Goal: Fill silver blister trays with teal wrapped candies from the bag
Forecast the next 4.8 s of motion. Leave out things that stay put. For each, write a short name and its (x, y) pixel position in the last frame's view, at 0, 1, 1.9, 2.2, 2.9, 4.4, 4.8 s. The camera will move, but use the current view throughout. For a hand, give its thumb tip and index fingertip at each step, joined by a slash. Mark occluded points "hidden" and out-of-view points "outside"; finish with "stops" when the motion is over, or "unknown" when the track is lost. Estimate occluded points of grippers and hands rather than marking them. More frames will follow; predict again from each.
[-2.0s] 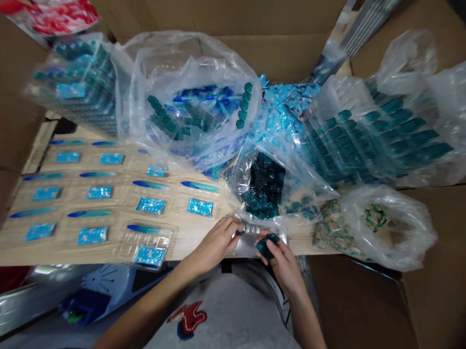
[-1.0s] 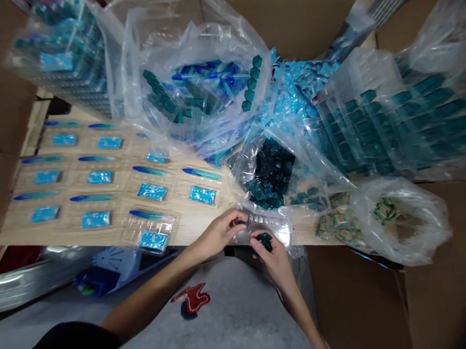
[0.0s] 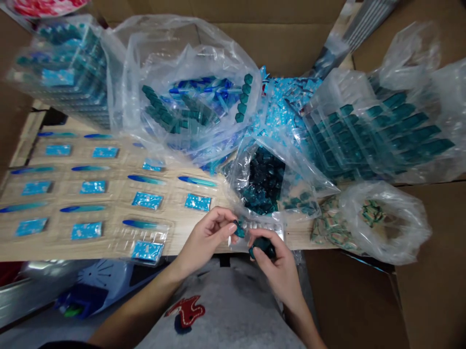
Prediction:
handful of teal candies: (264, 248) (263, 250) (260, 252) (258, 250) (258, 249) (255, 260) (253, 265)
left hand: (238, 224)/(236, 223) (240, 248)/(249, 239) (240, 248)/(247, 240) (238, 243)/(243, 241) (232, 246)/(235, 249) (233, 245)/(241, 239) (231, 245)/(244, 245)
right hand: (250, 246)/(246, 233) (247, 245)/(248, 246) (247, 245)/(243, 250) (247, 242)/(244, 248) (244, 244)/(243, 248) (240, 253)/(240, 262) (242, 255)/(238, 266)

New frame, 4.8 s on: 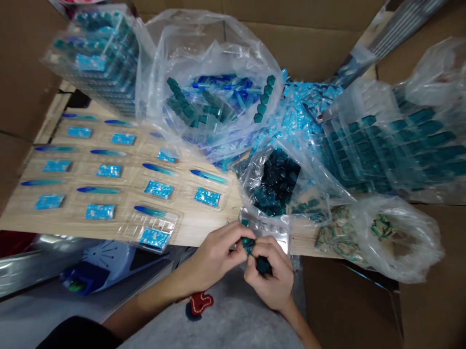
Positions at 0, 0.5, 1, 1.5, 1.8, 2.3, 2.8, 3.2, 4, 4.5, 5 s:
handful of teal candies: (263, 265) (273, 249) (267, 251) (260, 268) (261, 272) (278, 238) (263, 246) (260, 258) (268, 253) (275, 249) (265, 246)
teal candy: (248, 243) (249, 238) (250, 236) (247, 240) (252, 242) (245, 232) (247, 242) (252, 239) (253, 224) stops
teal candy: hidden hidden hidden hidden hidden hidden hidden hidden hidden (258, 246) (251, 237)
left hand: (242, 243)/(255, 244) (246, 238)/(252, 234) (241, 237)/(250, 241) (237, 238)/(246, 241) (241, 240)/(252, 236) (244, 230)/(249, 225) (240, 238)/(253, 237) (242, 255)/(258, 250) (246, 240)/(250, 236) (252, 252)/(261, 241) (240, 236)/(256, 235)
right hand: (252, 254)/(249, 264) (255, 243)/(255, 236) (250, 244)/(253, 232) (251, 253)/(246, 251) (254, 254)/(246, 251) (267, 231)/(264, 232) (247, 242)/(245, 235) (245, 257)/(243, 255) (256, 228)/(250, 220) (257, 246)/(259, 245) (253, 240)/(249, 241)

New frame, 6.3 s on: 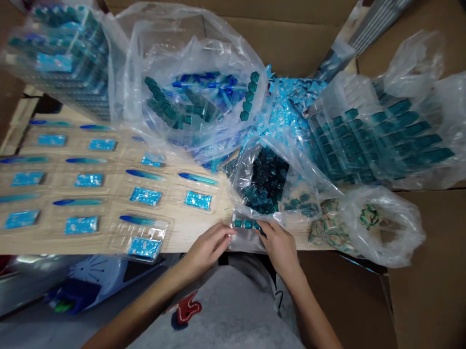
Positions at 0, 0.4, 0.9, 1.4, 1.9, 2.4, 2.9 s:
handful of teal candies: hidden (284, 241) (278, 242) (274, 247) (285, 242) (287, 234) (273, 232)
left hand: (229, 237)/(237, 236) (250, 228)/(253, 224) (255, 247)/(263, 230) (255, 251)/(263, 243) (258, 240)/(259, 237) (258, 214)/(269, 201) (261, 237)/(265, 233)
right hand: (258, 227)/(252, 222) (279, 239)/(274, 226) (264, 240)/(262, 229) (258, 237)/(251, 235) (272, 245)/(272, 227) (275, 233)/(270, 220) (269, 231)/(260, 216)

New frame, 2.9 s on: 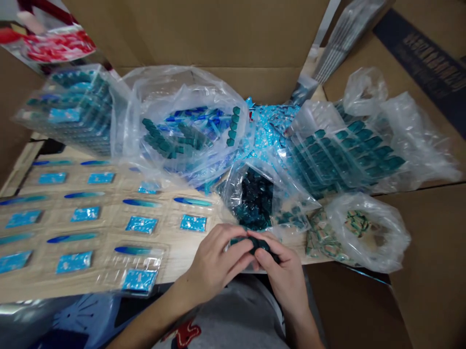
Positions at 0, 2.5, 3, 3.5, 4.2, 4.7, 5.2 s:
handful of teal candies: (259, 247) hidden (291, 267) (283, 267) (272, 266) hidden hidden
teal candy: hidden hidden (270, 258) (262, 245) hidden hidden hidden
left hand: (249, 253)/(253, 249) (240, 245)/(251, 239) (255, 263)/(267, 262) (243, 265)/(242, 265) (236, 236)/(247, 224) (241, 253)/(260, 241) (243, 253)/(244, 236)

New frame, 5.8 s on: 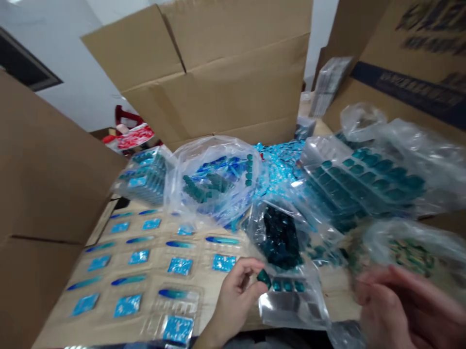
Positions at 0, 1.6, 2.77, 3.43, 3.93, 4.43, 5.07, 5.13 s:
clear plastic blister tray: (291, 298) (291, 298) (411, 325) (381, 178) (379, 173) stops
teal candy: (263, 288) (263, 288) (361, 296) (375, 158) hidden hidden hidden hidden
teal candy: (277, 286) (277, 286) (380, 297) (381, 162) hidden hidden hidden hidden
teal candy: (288, 286) (288, 286) (413, 307) (392, 168) hidden hidden hidden hidden
teal candy: (299, 287) (299, 287) (453, 322) (404, 174) hidden hidden hidden hidden
teal candy: (264, 278) (304, 286) outside (412, 181) hidden hidden hidden hidden
teal candy: hidden hidden hidden hidden (321, 299) (293, 317) (310, 293) (307, 293)
left hand: (264, 284)/(260, 270) (275, 317)/(278, 321) unknown
right hand: (337, 276)/(343, 257) (303, 289)/(297, 280) outside (420, 173)/(422, 168) (322, 306)/(319, 265) (291, 328)/(294, 291) (315, 301)/(308, 295) (310, 296)/(302, 292)

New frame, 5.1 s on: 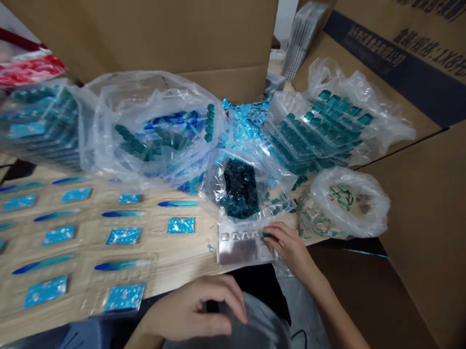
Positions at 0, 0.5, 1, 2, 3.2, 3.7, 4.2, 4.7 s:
small bunch of teal candies: hidden hidden (252, 183) (240, 190) (235, 280) (240, 282) (244, 298) (228, 298)
left hand: (237, 323)/(250, 328) (257, 204)/(263, 192) (249, 186)/(256, 188) (237, 191)/(237, 183) (212, 282)/(228, 277) (215, 285)/(228, 282) (224, 289)/(231, 289) (214, 297)/(221, 289)
right hand: (268, 236)/(262, 234) (314, 239)/(308, 221) (351, 249)/(323, 239) (247, 199)/(247, 194) (235, 287)/(228, 271) (239, 289)/(232, 277) (230, 309)/(225, 298) (221, 306)/(212, 271)

